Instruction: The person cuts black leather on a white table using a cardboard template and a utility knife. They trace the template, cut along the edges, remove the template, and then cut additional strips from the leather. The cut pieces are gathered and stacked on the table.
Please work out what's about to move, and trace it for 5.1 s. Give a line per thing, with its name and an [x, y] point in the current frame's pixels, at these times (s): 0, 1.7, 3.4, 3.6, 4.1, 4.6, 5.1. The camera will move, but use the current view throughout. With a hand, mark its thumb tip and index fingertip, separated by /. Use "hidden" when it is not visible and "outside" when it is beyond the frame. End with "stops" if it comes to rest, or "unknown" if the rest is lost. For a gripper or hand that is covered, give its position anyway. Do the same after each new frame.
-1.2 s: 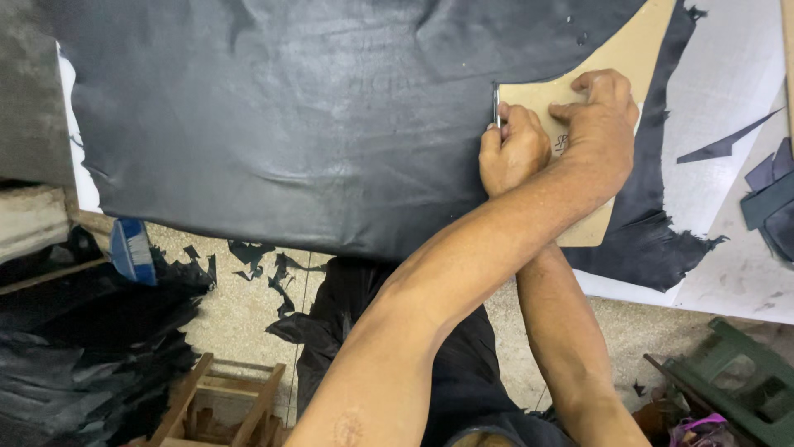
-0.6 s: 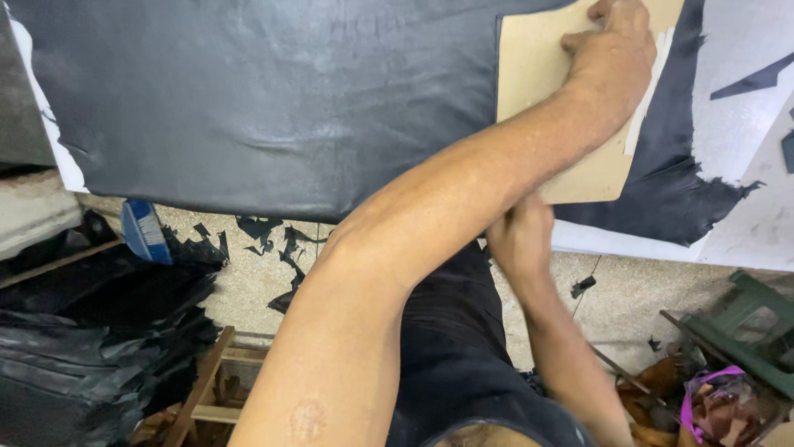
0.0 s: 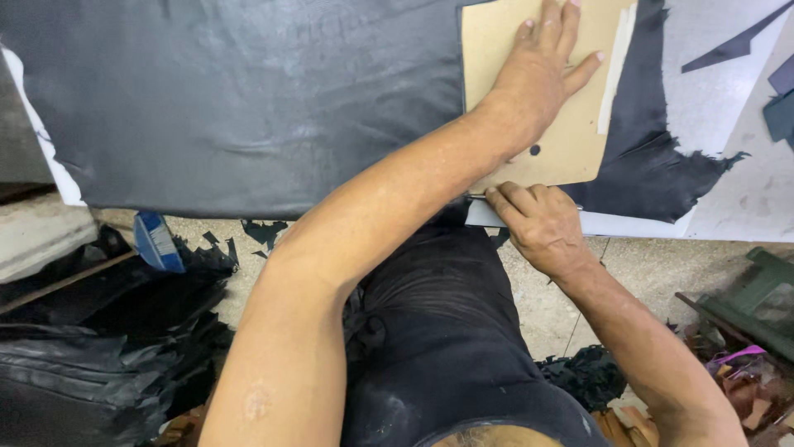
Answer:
large black leather hide: [261, 81] [261, 81] [236, 8] [237, 5] [228, 2] outside [264, 15]
large curved cardboard template: [540, 75] outside stops
metal utility knife: [486, 196] [548, 190] outside outside outside outside [626, 211]
black leather panel: hidden [505, 115] outside outside outside outside outside
left hand: [524, 120]/[611, 37] outside outside outside outside outside [606, 131]/[591, 121]
right hand: [507, 215]/[489, 194] [540, 182]/[569, 187] outside outside [608, 27]/[607, 55] outside [616, 203]/[622, 210]

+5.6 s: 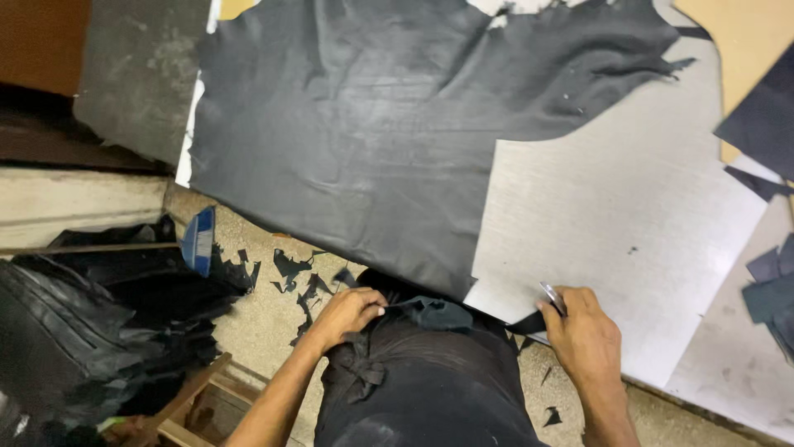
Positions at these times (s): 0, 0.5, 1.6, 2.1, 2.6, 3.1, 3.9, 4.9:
large black leather hide: [385, 118] [385, 118] [327, 190] [236, 191] [503, 82] [482, 87] [488, 97] [446, 91]
metal utility knife: [553, 298] [492, 304] [480, 123] [444, 243] [626, 276] [622, 278] [700, 354] outside
left hand: [381, 309]/[386, 302] [316, 223]/[321, 211] [224, 202]/[196, 201] unknown
right hand: [537, 305]/[549, 303] [476, 303]/[497, 306] [473, 162]/[487, 119] [436, 255]/[454, 252] [593, 277]/[601, 279] [597, 275]/[601, 277] [657, 333]/[659, 340] outside

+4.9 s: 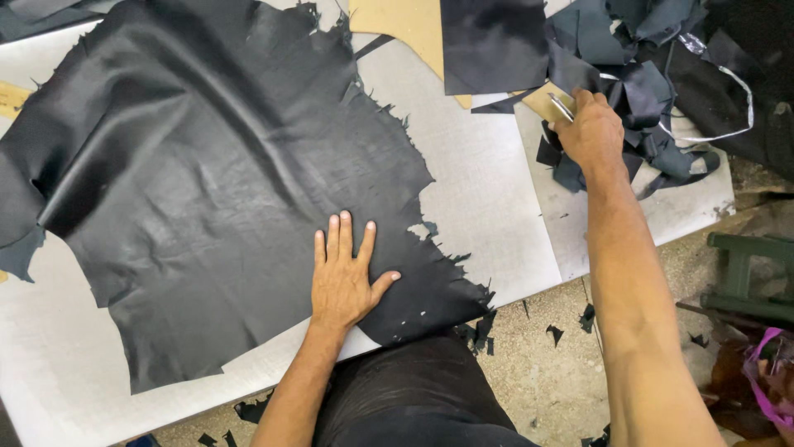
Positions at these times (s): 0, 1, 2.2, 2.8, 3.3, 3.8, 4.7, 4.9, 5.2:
large black leather hide: [230, 192] [271, 227] stops
metal utility knife: [562, 108] hidden [365, 302] [338, 286] [156, 349] [359, 262] [382, 310] [272, 377] [179, 380]
long cardboard strip template: [546, 103] [375, 210] [254, 324] [275, 309] [266, 315] [257, 325] [267, 314] [282, 307] [306, 294]
left hand: [393, 273]/[361, 223] [185, 358]/[146, 334] [173, 376]/[160, 358] [235, 388]/[221, 360] [273, 387]/[249, 347] [245, 388]/[226, 349] [331, 314]/[340, 294] [229, 323]/[252, 316] [268, 308]/[272, 298]
right hand: [547, 118]/[570, 88] [500, 251]/[497, 247] [373, 286]/[368, 278] [351, 285]/[339, 264] [199, 348]/[166, 335] [388, 267]/[360, 258] [399, 319]/[395, 306] [292, 382]/[292, 366] [196, 369]/[202, 360]

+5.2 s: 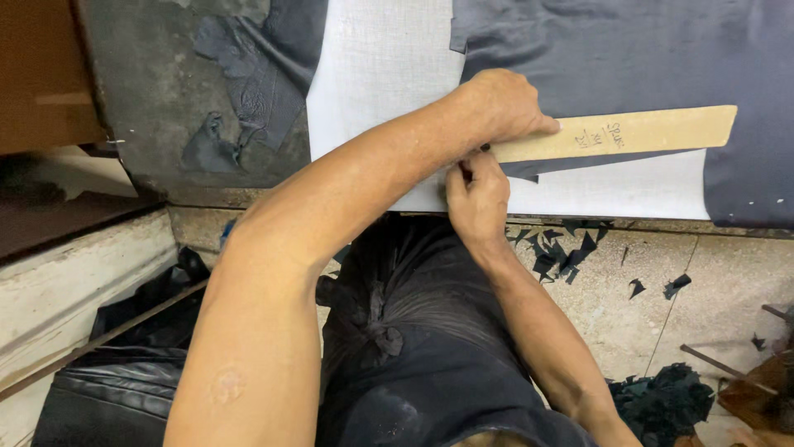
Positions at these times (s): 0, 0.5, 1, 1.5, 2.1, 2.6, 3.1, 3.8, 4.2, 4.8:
metal utility knife: [466, 171] [479, 192] [656, 159] [725, 155] [672, 118] outside outside stops
long cardboard strip template: [595, 134] [608, 134] [568, 139] [543, 134] [457, 19] stops
black leather strip: hidden hidden hidden [587, 152] [591, 126] [716, 123] [581, 150] outside stops
left hand: [541, 136]/[530, 128] [528, 137]/[549, 132] [484, 129]/[533, 131] [480, 165]/[504, 126] [575, 139]/[594, 92] [612, 138]/[589, 140] [503, 134]/[494, 127] outside [747, 86]/[720, 78] outside
right hand: [458, 171]/[464, 163] [479, 198]/[478, 184] [632, 170]/[611, 152] [731, 169]/[730, 138] [656, 129]/[669, 127] outside outside outside outside outside

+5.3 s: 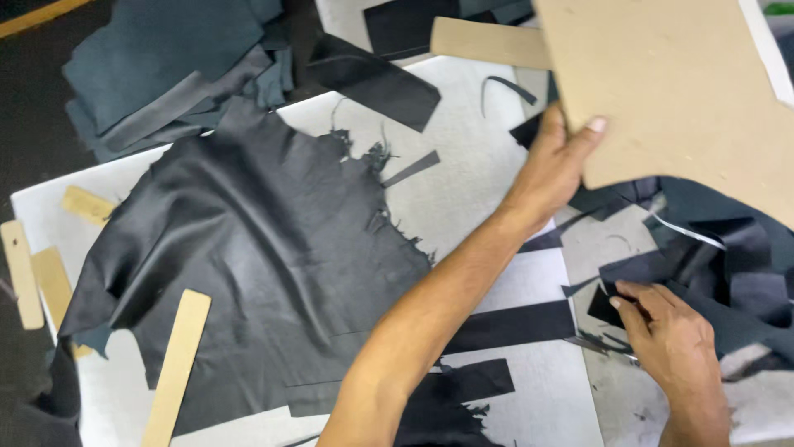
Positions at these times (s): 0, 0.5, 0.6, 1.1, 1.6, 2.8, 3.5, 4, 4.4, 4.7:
large curved cardboard template: [676, 93] [651, 127] [651, 127] [651, 127] [651, 127] [636, 88] [502, 19] [495, 15] [524, 59] [520, 68]
black leather strip: hidden hidden hidden hidden hidden hidden [609, 173] [609, 173] [574, 152] [549, 197]
bunch of dark leather scraps: [720, 273] [720, 273] [720, 273] [730, 297] [761, 349] [639, 295] [655, 295] [792, 280] [673, 276] [673, 276]
left hand: [587, 124]/[567, 93] [433, 127]/[418, 91] [436, 122]/[422, 89] [550, 163]/[545, 154] [550, 182]/[536, 142] [596, 139]/[639, 103] [459, 55]/[502, 0] [463, 53]/outside [484, 126]/[491, 100] [366, 239]/[375, 222]
right hand: [621, 301]/[626, 287] [612, 280]/[623, 272] [605, 284]/[614, 272] [672, 322]/[710, 299] outside [664, 342]/[664, 323] outside [790, 295]/outside [559, 179]/[576, 171] [505, 234]/[520, 226]

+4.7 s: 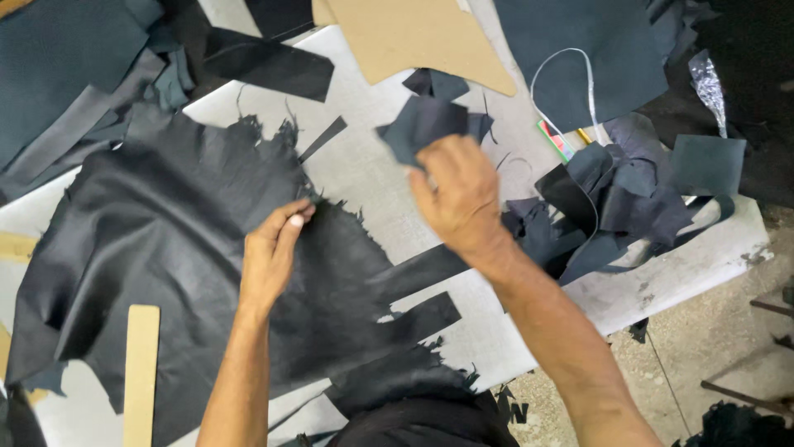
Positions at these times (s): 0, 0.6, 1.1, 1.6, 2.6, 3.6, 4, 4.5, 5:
black leather strip: [397, 281] [397, 281] [397, 281] [397, 281] [397, 281] [397, 277] [349, 328] [359, 341] [364, 324]
black leather strip: [428, 127] [222, 298] [229, 294] [253, 319] [384, 350] [370, 333] stops
left hand: [296, 215]/[303, 200] [226, 327]/[184, 321] [224, 384]/[204, 383] [212, 386]/[197, 372] [297, 379]/[299, 373] [316, 293]/[306, 285] [243, 347]/[242, 331] [291, 360]/[275, 354] [274, 366]/[266, 369]
right hand: [411, 176]/[420, 164] [310, 306]/[306, 291] [300, 228]/[305, 215] [333, 227]/[341, 206] [489, 299]/[492, 287] [490, 214]/[501, 199] [497, 245]/[505, 240] [463, 283]/[482, 266] [628, 227]/[635, 215]

